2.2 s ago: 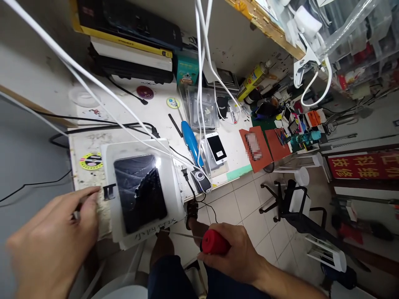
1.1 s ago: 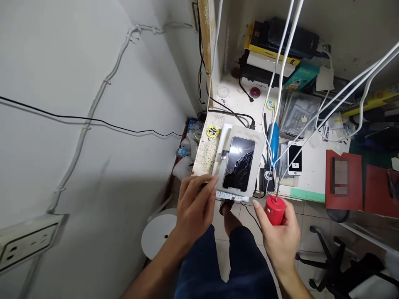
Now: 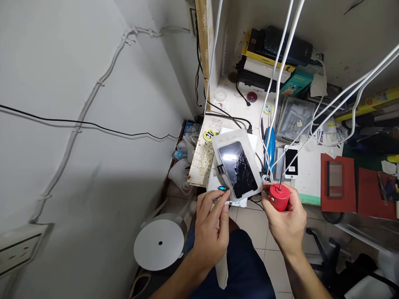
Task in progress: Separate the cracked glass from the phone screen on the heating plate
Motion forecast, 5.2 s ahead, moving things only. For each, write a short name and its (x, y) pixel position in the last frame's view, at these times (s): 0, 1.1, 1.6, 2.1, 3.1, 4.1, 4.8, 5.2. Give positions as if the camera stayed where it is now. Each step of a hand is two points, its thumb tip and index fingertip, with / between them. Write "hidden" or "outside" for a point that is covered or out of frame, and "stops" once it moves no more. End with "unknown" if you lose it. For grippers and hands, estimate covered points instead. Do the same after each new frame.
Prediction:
red rotary glue remover with thin metal rod: (279, 197) (271, 219) (272, 219) (272, 221) (273, 221) (275, 224) (273, 213) (270, 210)
left hand: (221, 207)/(232, 192) (230, 174)/(239, 176) (230, 174)/(239, 173) stops
right hand: (264, 194)/(271, 186) (262, 221)/(267, 210) (263, 221)/(268, 210) (263, 223)/(268, 213) (265, 222)/(269, 212) (267, 224)/(271, 214) (264, 214)/(269, 206) (261, 211)/(266, 203)

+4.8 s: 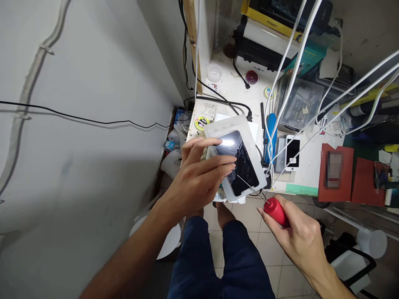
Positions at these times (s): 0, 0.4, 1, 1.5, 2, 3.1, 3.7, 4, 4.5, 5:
red rotary glue remover with thin metal rod: (275, 211) (272, 208) (271, 216) (272, 215) (275, 220) (281, 220) (278, 252) (276, 247) (273, 239) (278, 218)
left hand: (226, 169)/(240, 171) (226, 169)/(239, 170) (225, 168)/(238, 170) (225, 168)/(238, 169) (225, 169)/(238, 170) (226, 169)/(242, 172) (224, 244)/(233, 239) (173, 226)/(183, 229) (197, 157)/(201, 160) (191, 157)/(196, 151)
right hand: (265, 212)/(271, 203) (261, 209)/(267, 200) (262, 217)/(266, 208) (263, 217)/(268, 207) (264, 219)/(269, 211) (270, 221)/(274, 214) (274, 253)/(271, 237) unknown

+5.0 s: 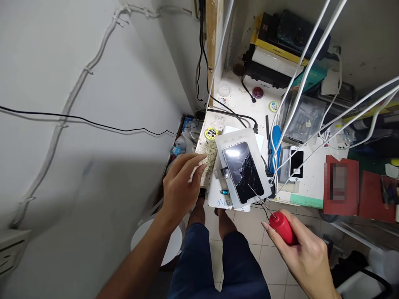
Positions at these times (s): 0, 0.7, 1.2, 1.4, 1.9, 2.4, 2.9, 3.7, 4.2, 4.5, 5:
red rotary glue remover with thin metal rod: (282, 227) (273, 216) (273, 217) (273, 218) (273, 220) (273, 223) (286, 228) (285, 244) (279, 236) (274, 227) (270, 227)
left hand: (203, 165)/(207, 159) (221, 177)/(243, 170) (226, 178)/(243, 171) (235, 184)/(242, 173) (237, 188)/(241, 172) (239, 189)/(241, 173) (239, 175)/(245, 177) (200, 173)/(192, 190) (204, 165)/(207, 166) (211, 176)/(233, 170) (216, 178)/(241, 172)
right hand: (268, 228)/(275, 218) (262, 216)/(268, 209) (263, 218)/(267, 209) (264, 219)/(267, 210) (262, 222)/(266, 212) (264, 225)/(267, 216) (272, 229)/(279, 221) (273, 245)/(277, 237) (268, 237)/(273, 228) (263, 228)/(268, 220) (259, 227)/(264, 219)

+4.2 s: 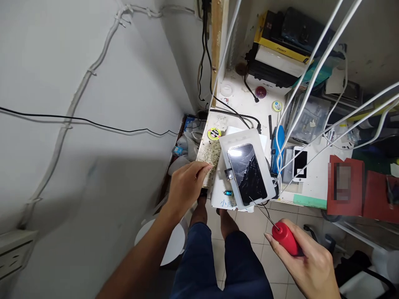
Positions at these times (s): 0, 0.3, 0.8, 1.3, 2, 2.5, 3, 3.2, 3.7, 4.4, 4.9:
red rotary glue remover with thin metal rod: (284, 238) (278, 229) (274, 229) (277, 226) (280, 226) (279, 226) (282, 220) (282, 222) (282, 221) (283, 227) (282, 227)
left hand: (208, 166)/(211, 167) (216, 177)/(238, 172) (220, 179)/(246, 174) (220, 181)/(249, 174) (220, 182)/(250, 174) (221, 182)/(251, 173) (220, 181)/(248, 174) stops
right hand: (272, 239)/(278, 229) (268, 230)/(272, 221) (263, 228)/(268, 221) (268, 228)/(272, 219) (271, 228)/(275, 217) (271, 228)/(274, 216) (274, 221)/(278, 208) (274, 223)/(277, 210) (275, 223)/(279, 211) (276, 227)/(279, 216) (276, 226)/(279, 215)

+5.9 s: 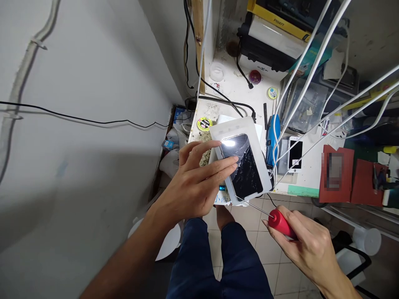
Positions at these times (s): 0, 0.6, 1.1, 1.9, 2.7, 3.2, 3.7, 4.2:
red rotary glue remover with thin metal rod: (280, 223) (283, 226) (288, 239) (274, 230) (274, 206) (272, 207) (271, 210) (271, 215)
left hand: (213, 176)/(243, 168) (224, 172)/(246, 172) (232, 209)/(245, 220) (197, 157)/(196, 162) (221, 170)/(240, 157) stops
right hand: (273, 222)/(275, 211) (275, 227)/(277, 218) (277, 237)/(280, 228) (260, 230)/(267, 220) (260, 204)/(266, 201) (259, 207)/(264, 200) (259, 211)/(264, 204) (259, 215)/(264, 209)

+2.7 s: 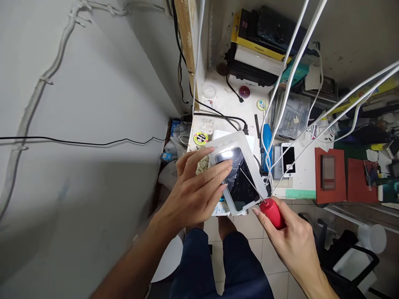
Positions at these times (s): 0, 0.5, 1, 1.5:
red rotary glue remover with thin metal rod: (271, 213) (269, 214) (269, 217) (269, 221)
right hand: (258, 212)/(264, 208) (257, 215)/(262, 208) (258, 219)/(262, 211) (259, 223)/(263, 216)

